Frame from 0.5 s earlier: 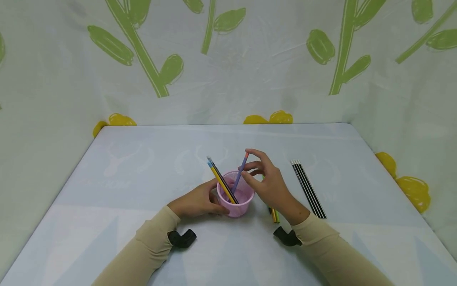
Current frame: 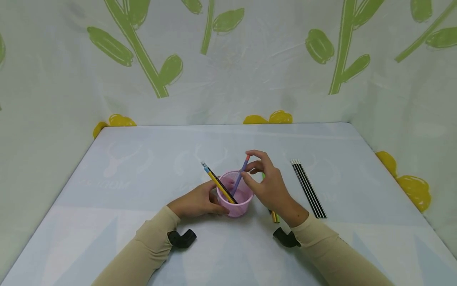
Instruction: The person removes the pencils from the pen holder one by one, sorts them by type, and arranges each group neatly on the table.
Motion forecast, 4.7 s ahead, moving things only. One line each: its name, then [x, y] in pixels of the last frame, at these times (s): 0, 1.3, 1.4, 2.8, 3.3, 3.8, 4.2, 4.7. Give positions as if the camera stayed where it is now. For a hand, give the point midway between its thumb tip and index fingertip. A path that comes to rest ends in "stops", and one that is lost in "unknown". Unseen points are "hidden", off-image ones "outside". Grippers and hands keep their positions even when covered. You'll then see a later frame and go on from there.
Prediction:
purple pencil with pink eraser: [240, 176] [269, 158] [274, 157] [276, 188] [276, 191] stops
right hand: [242, 165] [281, 141] [286, 139] [270, 167] [271, 172] [269, 177] stops

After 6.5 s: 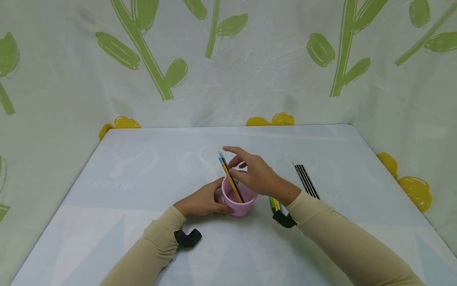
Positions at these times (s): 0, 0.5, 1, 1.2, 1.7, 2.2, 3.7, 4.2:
black pencil with white eraser: [232, 177] [235, 176] [244, 168] [250, 162] [284, 143] [314, 147] [319, 187] [317, 188]
right hand: [225, 161] [227, 160] [240, 146] [248, 140] [290, 119] [318, 119] [304, 164] [304, 165]

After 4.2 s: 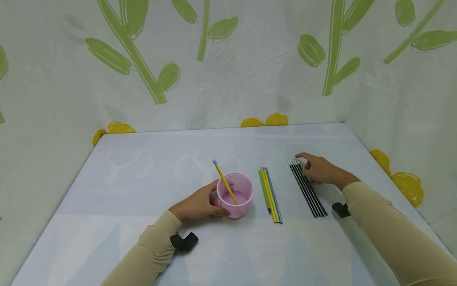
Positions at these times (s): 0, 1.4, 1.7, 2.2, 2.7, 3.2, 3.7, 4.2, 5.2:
yellow pencil with blue eraser: [226, 183] [226, 183] [226, 183] [226, 183] [225, 183] [226, 182] [240, 167] [270, 158] [280, 193]
right hand: [298, 165] [240, 164] [226, 164] [217, 167] [215, 170] [217, 166] [237, 147] [269, 137] [271, 169]

